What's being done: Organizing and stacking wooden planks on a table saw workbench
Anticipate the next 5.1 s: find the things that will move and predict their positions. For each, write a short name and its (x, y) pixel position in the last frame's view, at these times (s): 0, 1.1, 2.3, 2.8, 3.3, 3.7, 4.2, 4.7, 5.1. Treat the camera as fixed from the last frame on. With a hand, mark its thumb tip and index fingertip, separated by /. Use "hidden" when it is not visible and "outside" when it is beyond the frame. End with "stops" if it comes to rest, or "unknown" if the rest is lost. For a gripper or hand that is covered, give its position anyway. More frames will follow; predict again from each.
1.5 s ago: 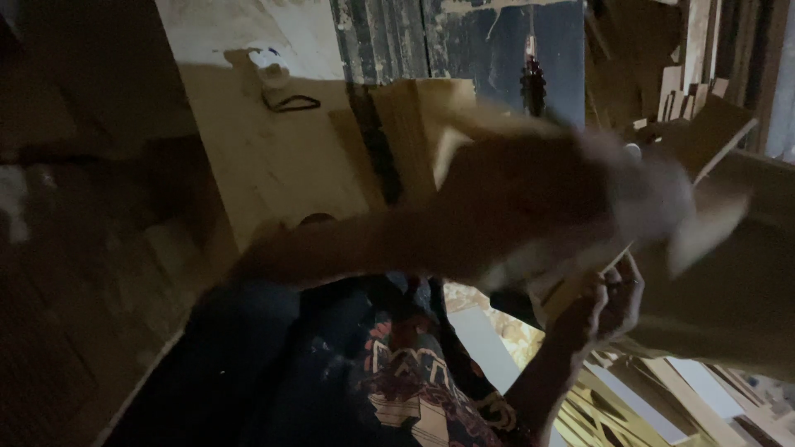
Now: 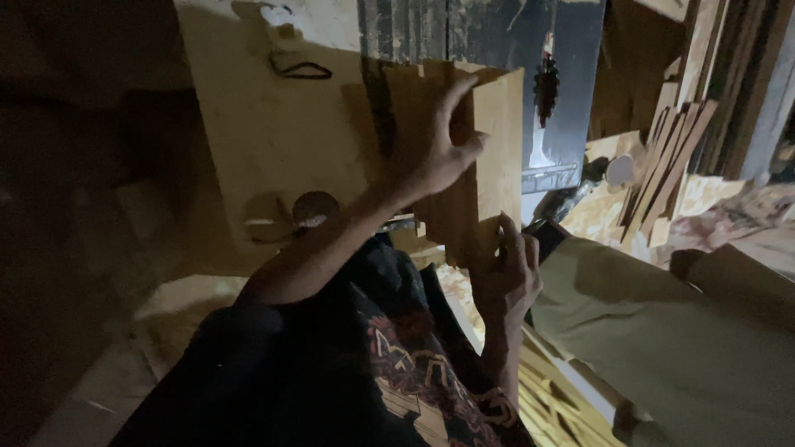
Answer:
narrow wooden strip: hidden (488, 178) (488, 173) (485, 178) (497, 180) (379, 141) (273, 110) (280, 141) (280, 141)
pale wooden plank: (499, 168) (528, 190) (523, 174) (479, 182) (479, 182) (479, 182) (479, 182) (476, 174) (476, 160)
left hand: (483, 137)/(468, 77) (455, 117)/(467, 68) (474, 134)/(461, 75) (485, 176)/(460, 107) (479, 162)/(458, 109) (362, 163)/(324, 142) (332, 139)/(291, 111) (477, 166)/(452, 122) (477, 153)/(457, 112)
right hand: (488, 247)/(501, 219) (501, 299)/(495, 283) (472, 263)/(491, 248) (504, 276)/(499, 255) (501, 276)/(516, 257) (399, 252)/(402, 235) (373, 186)/(397, 166) (473, 241)/(501, 228) (474, 226)/(499, 212)

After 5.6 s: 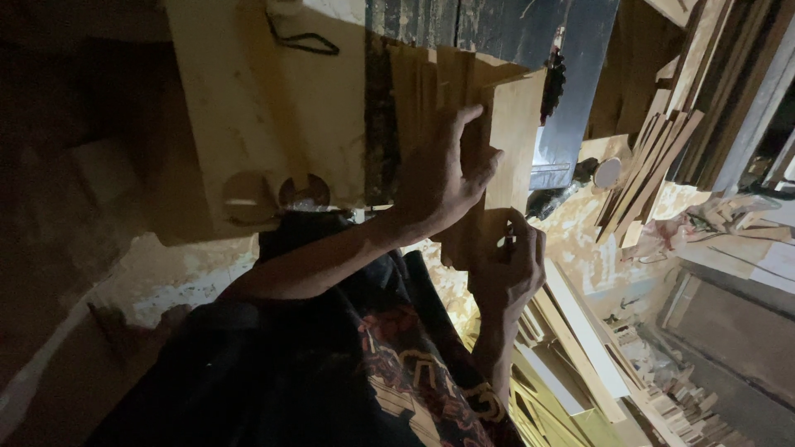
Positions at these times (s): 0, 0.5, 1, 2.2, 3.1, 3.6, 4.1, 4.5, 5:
pale wooden plank: (512, 168) (544, 192) (594, 218) (572, 231) (554, 215) (611, 329) (651, 409) (460, 155) (501, 171)
yellowish wooden plank: hidden hidden hidden (525, 188) (500, 149) (487, 128) (618, 211) (336, 79) (407, 144)
dark pencil: hidden hidden hidden (489, 315) hidden hidden hidden hidden (490, 195)
left hand: (497, 156)/(481, 111) (507, 159)/(506, 91) (517, 154)/(534, 94) (510, 151)/(524, 108) (497, 144)/(490, 68) (455, 267)/(524, 216) (581, 245)/(655, 201) (303, 15)/(323, 12) (400, 113)/(440, 102)
right hand: (479, 228)/(508, 214) (482, 290)/(500, 283) (481, 289)/(506, 295) (485, 292)/(498, 281) (472, 269)/(500, 262) unknown

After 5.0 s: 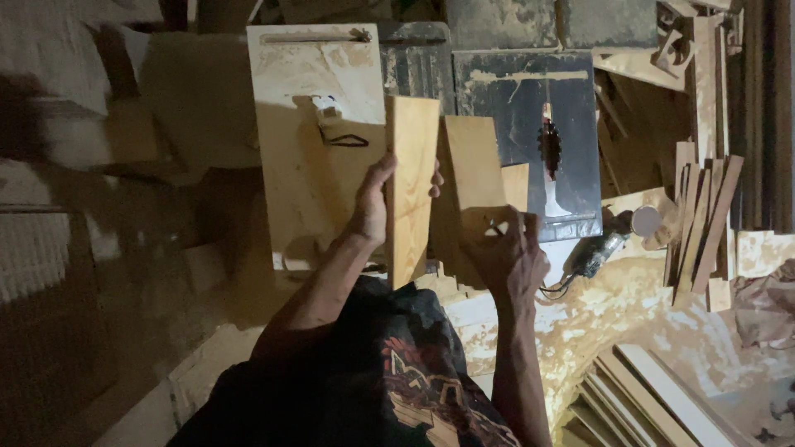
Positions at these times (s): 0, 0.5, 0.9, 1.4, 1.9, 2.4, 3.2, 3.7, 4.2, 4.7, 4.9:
pale wooden plank: (477, 186) (481, 225) (501, 249) (497, 256) (497, 264) (450, 221) (396, 169) (392, 163) (482, 193) (467, 184) (468, 197)
yellowish wooden plank: (412, 189) (459, 215) (472, 244) (470, 247) (475, 250) (422, 210) (385, 189) (382, 194) (380, 197) (341, 150) (345, 161)
dark pencil: (496, 228) hidden hidden hidden hidden hidden (508, 279) (505, 273) (503, 268) (498, 251) (529, 251)
left hand: (392, 155)/(427, 150) (467, 225)/(460, 214) (452, 306)/(485, 230) (448, 302)/(482, 221) (448, 311)/(492, 229) (476, 274)/(483, 205) (363, 118)/(366, 99) (383, 158)/(408, 123) (384, 144)/(364, 150) (356, 165)/(320, 151) (361, 170)/(318, 154)
right hand: (494, 241)/(511, 229) (429, 291)/(478, 238) (423, 313)/(470, 274) (422, 310)/(470, 285) (431, 315)/(478, 267) (414, 294)/(462, 242) (456, 253)/(482, 233) (479, 282)/(484, 241) (472, 272)/(512, 249) (470, 248)/(513, 223) (494, 244)/(514, 227)

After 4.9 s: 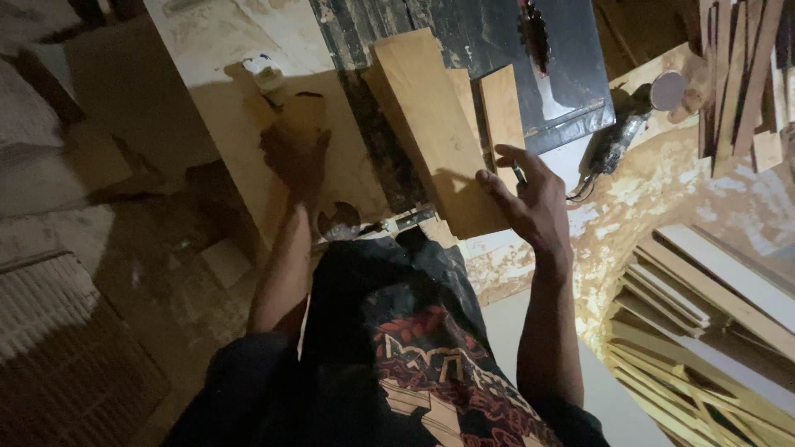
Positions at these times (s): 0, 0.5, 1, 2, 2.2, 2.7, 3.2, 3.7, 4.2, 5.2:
pale wooden plank: (435, 130) (427, 127) (361, 169) (397, 138) (393, 145) (383, 151) (394, 143) (408, 147) (441, 151) (441, 151)
yellowish wooden plank: (302, 124) (290, 153) stops
knotted wooden plank: hidden hidden (332, 97) (372, 136) (370, 141) (364, 139) (372, 124) (383, 125) hidden hidden
thin wooden slat: hidden hidden (470, 125) (470, 125) (470, 125) (475, 152) (498, 219) (523, 202) (453, 131) (416, 88)
dark pencil: (518, 174) (484, 163) (498, 158) (520, 150) (492, 172) (517, 198) (508, 265) (531, 250) (497, 212) (472, 172)
left hand: (327, 128)/(274, 123) (446, 156)/(449, 154) (379, 181)/(366, 176) (399, 159)/(385, 165) (410, 165)/(397, 166) (409, 162)/(373, 159) (415, 151)/(407, 153) (423, 163)/(415, 158) (416, 125)/(390, 99) (448, 103)/(424, 77)
right hand: (476, 178)/(496, 150) (457, 179)/(459, 154) (465, 143)/(465, 132) (495, 158)/(520, 134) (482, 175)/(495, 147) (497, 206)/(499, 199) (489, 258)/(493, 254) (505, 246)/(512, 244) (480, 206)/(490, 195) (442, 185)/(464, 159)

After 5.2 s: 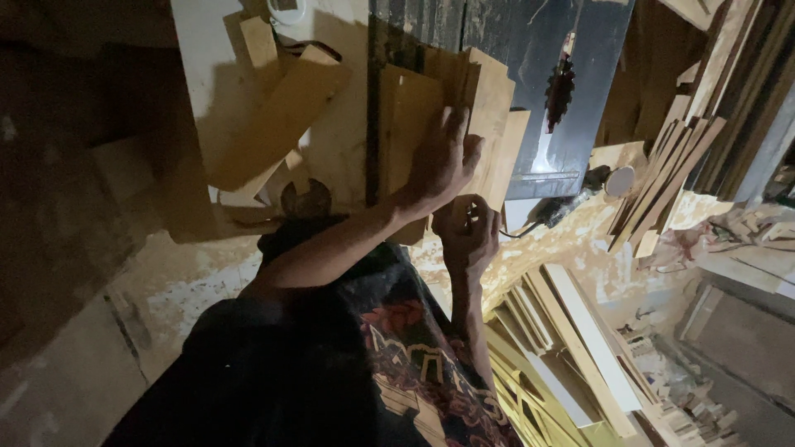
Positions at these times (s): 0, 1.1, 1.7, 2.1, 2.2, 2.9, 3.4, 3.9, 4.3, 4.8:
thin wooden slat: (472, 130) (461, 168) (451, 154) (454, 153) (454, 153) (445, 150) (435, 144) (434, 141) (445, 143) (391, 146)
wood plank with bold grain: (493, 130) (493, 130) (493, 130) (493, 130) (493, 130) (493, 130) (493, 130) (493, 130) (493, 130) (479, 151)
dark pencil: (472, 215) (456, 258) (455, 255) (458, 256) (459, 256) (466, 258) (536, 138) (514, 164) (498, 182) (481, 201)
left hand: (479, 142)/(469, 106) (476, 128)/(462, 89) (459, 116)/(468, 53) (463, 119)/(465, 52) (465, 120)/(469, 51) (450, 114)/(444, 69) (454, 128)/(447, 97) (452, 129)/(446, 95) (470, 134)/(450, 96) (408, 137)/(396, 117)
right hand: (437, 212)/(471, 200) (451, 248)/(463, 245) (448, 241)/(455, 240) (447, 239)/(455, 239) (447, 237)/(454, 237) (464, 252)/(465, 245) (545, 136)/(531, 119) (490, 207)/(486, 193) (501, 253)/(486, 252) (461, 213)/(485, 196)

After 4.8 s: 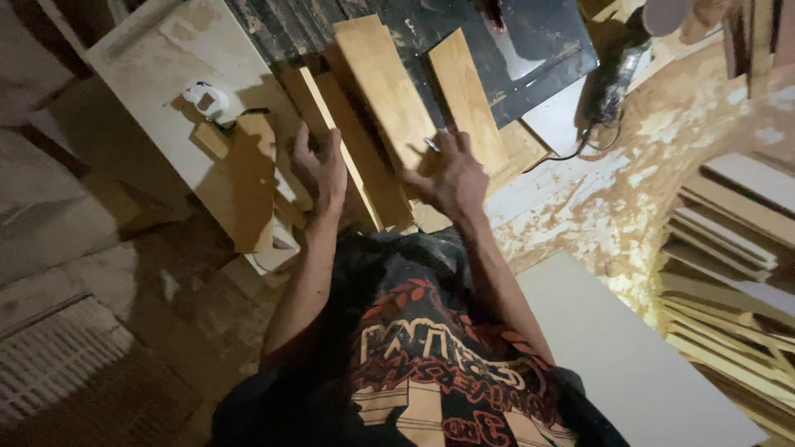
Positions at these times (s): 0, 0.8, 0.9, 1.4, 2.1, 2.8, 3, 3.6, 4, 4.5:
thin wooden slat: (339, 149) (392, 101) (388, 98) (386, 84) (389, 91) (399, 125) (398, 124) (396, 117) (387, 114) (378, 118)
wood plank with bold grain: (391, 102) (475, 108) stops
dark pencil: (432, 145) (418, 163) (411, 163) hidden hidden (417, 208) (418, 209) (466, 188) (498, 174) (405, 48)
left hand: (335, 133)/(319, 124) (402, 90)/(362, 71) (397, 87)/(358, 67) (380, 80)/(362, 61) (385, 80)/(356, 39) (382, 79)/(366, 80) (381, 76)/(366, 82) (374, 74)/(360, 31) (371, 80)/(362, 67) (358, 101)/(344, 68)
right hand: (418, 168)/(435, 138) (403, 174)/(418, 137) (397, 166)/(411, 140) (385, 151)/(392, 140) (386, 148)/(394, 135) (417, 202)/(419, 189) (416, 202)/(416, 194) (473, 192)/(466, 181) (495, 160)/(475, 156) (400, 45)/(391, 30)

